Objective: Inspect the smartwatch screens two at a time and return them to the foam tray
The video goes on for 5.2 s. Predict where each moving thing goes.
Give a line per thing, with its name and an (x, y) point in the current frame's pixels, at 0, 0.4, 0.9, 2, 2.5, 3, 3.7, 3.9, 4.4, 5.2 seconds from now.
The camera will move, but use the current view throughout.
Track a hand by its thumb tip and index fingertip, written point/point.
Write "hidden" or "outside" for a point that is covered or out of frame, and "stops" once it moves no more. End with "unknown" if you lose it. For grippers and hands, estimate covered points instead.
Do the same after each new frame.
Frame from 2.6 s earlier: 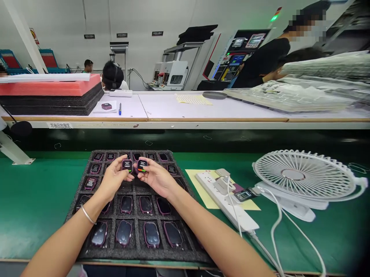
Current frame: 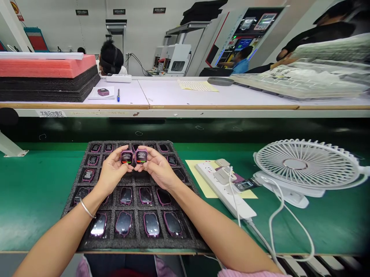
purple smartwatch body: (127, 157) (126, 157) (130, 159) (126, 156) (125, 142) (121, 91) (128, 122) (126, 145) (127, 156) (126, 160)
purple smartwatch body: (141, 157) (141, 156) (143, 158) (143, 156) (141, 146) (153, 90) (158, 121) (147, 147) (143, 156) (141, 160)
left hand: (131, 164)/(128, 146) (133, 164)/(127, 147) (130, 163)/(130, 148) (126, 161)/(127, 146) (127, 151)/(125, 129) (134, 106)/(123, 63) (138, 136)/(130, 96) (134, 155)/(129, 128) (132, 159)/(130, 143) (127, 164)/(125, 147)
right hand: (142, 165)/(139, 148) (141, 164)/(138, 149) (139, 161)/(140, 150) (148, 150)/(140, 148) (147, 141)/(139, 135) (153, 109)/(149, 71) (159, 141)/(152, 104) (149, 156)/(143, 133) (143, 159)/(138, 146) (142, 167)/(138, 152)

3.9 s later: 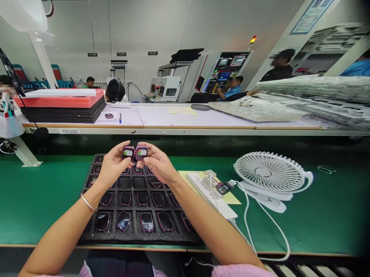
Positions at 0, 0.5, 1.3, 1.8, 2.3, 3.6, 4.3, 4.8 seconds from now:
purple smartwatch body: (128, 152) (128, 161) (127, 166) (128, 168) stops
purple smartwatch body: (142, 153) (140, 161) (139, 167) stops
left hand: (133, 158)/(130, 141) (132, 163)/(130, 152) (128, 169)/(127, 157) (130, 172)/(128, 161) (132, 173)/(129, 161) (132, 169)/(130, 167) (132, 171)/(130, 165) (132, 172)/(130, 164)
right hand: (143, 159)/(139, 144) (140, 163)/(137, 154) (140, 172)/(137, 161) (140, 174)/(137, 162) (138, 172)/(137, 161) (139, 167)/(137, 165) (138, 170)/(136, 164) (138, 171)/(136, 162)

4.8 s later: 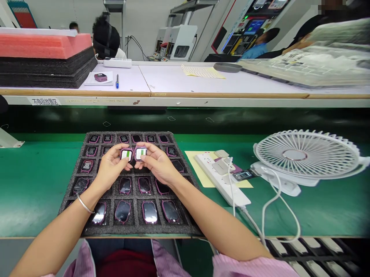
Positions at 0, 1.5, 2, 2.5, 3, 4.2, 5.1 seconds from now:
left hand: (131, 158)/(128, 147) (131, 158)/(127, 146) (130, 159)/(128, 145) (130, 154)/(127, 146) (129, 160)/(126, 142) (126, 150)/(128, 153) (132, 164)/(126, 149)
right hand: (139, 157)/(137, 145) (139, 158)/(137, 145) (139, 156)/(139, 145) (139, 155)/(139, 147) (138, 159)/(140, 143) (146, 145)/(143, 149) (143, 158)/(137, 147)

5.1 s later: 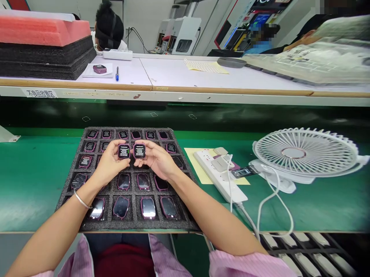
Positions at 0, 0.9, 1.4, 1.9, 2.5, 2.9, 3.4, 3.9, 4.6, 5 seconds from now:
purple smartwatch body: (124, 152) (122, 159) (121, 163) stops
purple smartwatch body: (139, 151) (139, 161) (139, 167) (139, 167) hidden hidden hidden hidden hidden hidden
purple smartwatch body: hidden (159, 163) (157, 151) (138, 151) (117, 151) stops
purple smartwatch body: (178, 162) (178, 162) (172, 155) (126, 149) (130, 150) (130, 150) (130, 152) stops
left hand: (131, 160)/(125, 145) (153, 161)/(149, 159) (158, 155)/(157, 152) unknown
right hand: (143, 153)/(136, 142) (169, 150)/(173, 158) (170, 159)/(169, 158) (130, 150)/(126, 140) (134, 155)/(129, 145) (135, 155)/(128, 144) (136, 156)/(128, 145) stops

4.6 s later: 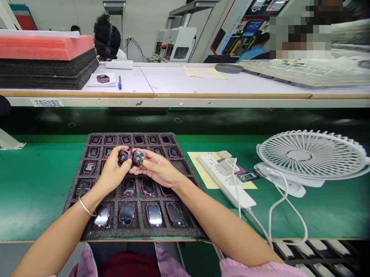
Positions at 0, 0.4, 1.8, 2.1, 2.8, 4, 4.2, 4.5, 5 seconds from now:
purple smartwatch body: (123, 156) (123, 157) (123, 158) (127, 156) (129, 159) stops
purple smartwatch body: (138, 158) (138, 158) (138, 156) (143, 155) (144, 157) stops
left hand: (129, 160)/(127, 149) (130, 160)/(128, 149) (129, 154)/(126, 151) (126, 152)/(127, 146) (130, 161)/(128, 151) (129, 155)/(131, 152) (130, 157)/(131, 152) (131, 160)/(131, 152) (130, 161)/(130, 152)
right hand: (143, 162)/(133, 151) (143, 162)/(133, 151) (141, 155)/(135, 149) (144, 153)/(139, 147) (142, 159)/(139, 149) (144, 152)/(140, 151) (143, 157)/(141, 151) (142, 159)/(140, 151) (142, 161)/(140, 152)

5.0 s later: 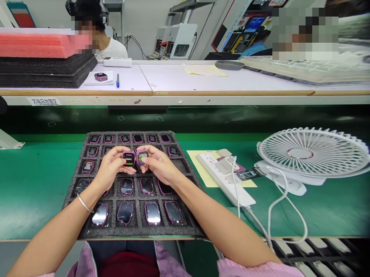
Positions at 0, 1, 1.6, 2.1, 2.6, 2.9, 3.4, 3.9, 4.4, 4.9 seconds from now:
purple smartwatch body: (128, 158) (128, 156) (126, 157) (121, 159) (125, 144) (127, 148) (128, 149) (123, 149) (126, 148) (127, 150)
purple smartwatch body: (142, 158) (142, 155) hidden (208, 256) (141, 144) (142, 146) (141, 147) (137, 149) (140, 148) (141, 147)

